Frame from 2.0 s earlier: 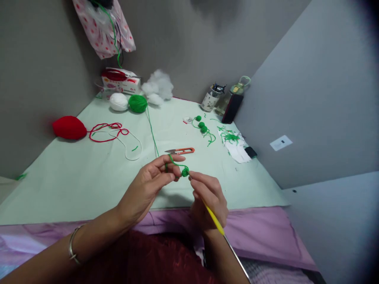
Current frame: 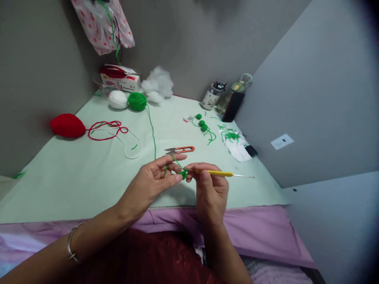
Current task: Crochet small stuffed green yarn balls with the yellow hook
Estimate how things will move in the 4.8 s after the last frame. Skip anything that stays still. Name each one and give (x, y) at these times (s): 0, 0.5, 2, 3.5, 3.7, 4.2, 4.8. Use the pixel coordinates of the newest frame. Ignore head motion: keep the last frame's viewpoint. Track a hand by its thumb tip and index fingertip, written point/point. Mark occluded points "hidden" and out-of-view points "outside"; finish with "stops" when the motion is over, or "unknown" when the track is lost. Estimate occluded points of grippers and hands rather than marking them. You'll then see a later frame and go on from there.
yellow-handled crochet hook: (216, 173) (227, 184) (213, 219) (215, 185) (200, 200) (214, 177) (225, 187)
left hand: (185, 175)/(188, 156) (183, 174)/(185, 157) (178, 175)/(181, 163) (184, 175)/(188, 160) (183, 170)/(183, 154) (185, 173)/(187, 158) (182, 171)/(184, 157)
right hand: (201, 170)/(193, 168) (208, 179)/(198, 176) (191, 191)/(181, 186) (196, 176)/(190, 173) (186, 177)/(179, 171) (195, 171)/(188, 169) (204, 179)/(194, 176)

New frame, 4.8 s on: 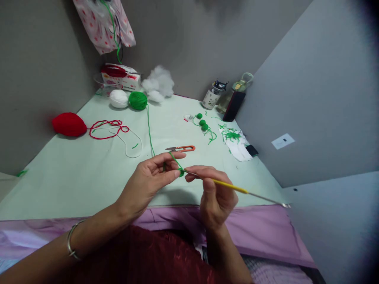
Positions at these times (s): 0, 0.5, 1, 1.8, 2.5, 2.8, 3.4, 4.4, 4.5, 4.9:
yellow-handled crochet hook: (226, 185) (219, 197) (218, 186) (218, 175) (193, 196) (215, 172) (223, 175) stops
left hand: (183, 170)/(185, 156) (179, 169)/(181, 151) (180, 169)/(183, 151) (186, 171)/(190, 151) (184, 168)/(184, 152) (183, 164)/(182, 145) (182, 164)/(182, 160) (182, 164)/(182, 164) stops
right hand: (205, 177)/(196, 174) (194, 183)/(184, 177) (199, 176)/(191, 172) (203, 170)/(197, 169) (184, 176)/(179, 169) (197, 167)/(190, 164) (205, 167)/(199, 167) stops

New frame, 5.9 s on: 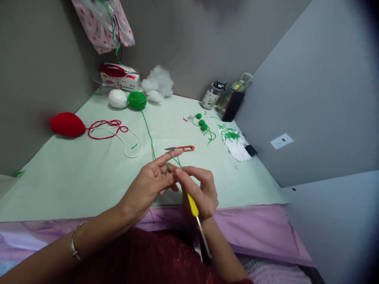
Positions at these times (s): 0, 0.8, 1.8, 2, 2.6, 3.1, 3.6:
yellow-handled crochet hook: (191, 203) (219, 170) (220, 178) (206, 192) (216, 175) (221, 170) (224, 192)
right hand: (185, 178)/(180, 171) (207, 167)/(198, 168) (203, 171)/(194, 169) (187, 177)/(181, 169) (198, 169)/(190, 167) (209, 168)/(200, 168) (201, 183)/(193, 175)

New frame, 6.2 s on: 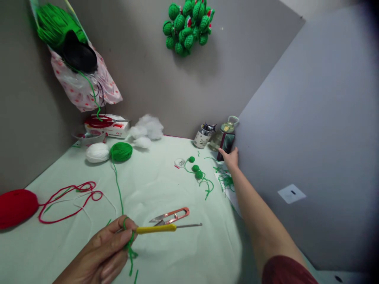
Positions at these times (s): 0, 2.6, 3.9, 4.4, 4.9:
yellow-handled crochet hook: (153, 229) hidden hidden (160, 256) hidden
small green crochet piece in progress: (130, 239) hidden hidden (136, 256) outside

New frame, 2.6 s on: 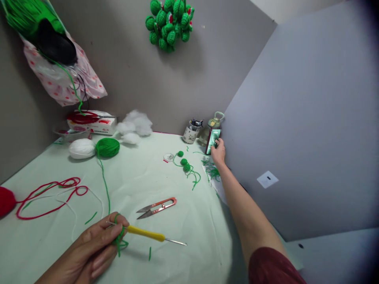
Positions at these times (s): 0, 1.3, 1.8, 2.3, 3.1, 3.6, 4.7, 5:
yellow-handled crochet hook: hidden hidden (144, 237) outside outside outside outside outside
small green crochet piece in progress: hidden hidden (120, 238) outside outside outside outside outside

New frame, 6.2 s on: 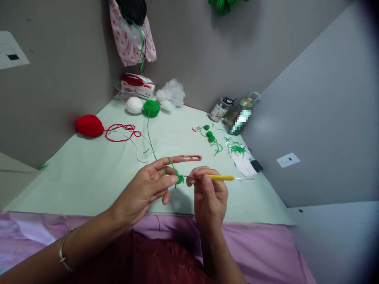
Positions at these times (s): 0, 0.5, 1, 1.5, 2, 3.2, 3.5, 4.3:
yellow-handled crochet hook: (217, 177) (219, 181) (190, 206) (211, 181) (218, 179) (218, 214) (186, 212) (225, 188)
left hand: (182, 175)/(183, 159) (178, 175)/(180, 160) (182, 175)/(184, 163) (183, 179)/(183, 160) (181, 176)/(184, 164) (181, 177)/(180, 165) (185, 182)/(184, 163) (184, 175)/(188, 165)
right hand: (201, 175)/(193, 176) (204, 177)/(197, 178) (184, 184)/(178, 177) (191, 176)/(187, 174) (204, 177)/(195, 176) (193, 196)/(184, 188) (182, 191)/(173, 185) (199, 181)/(192, 178)

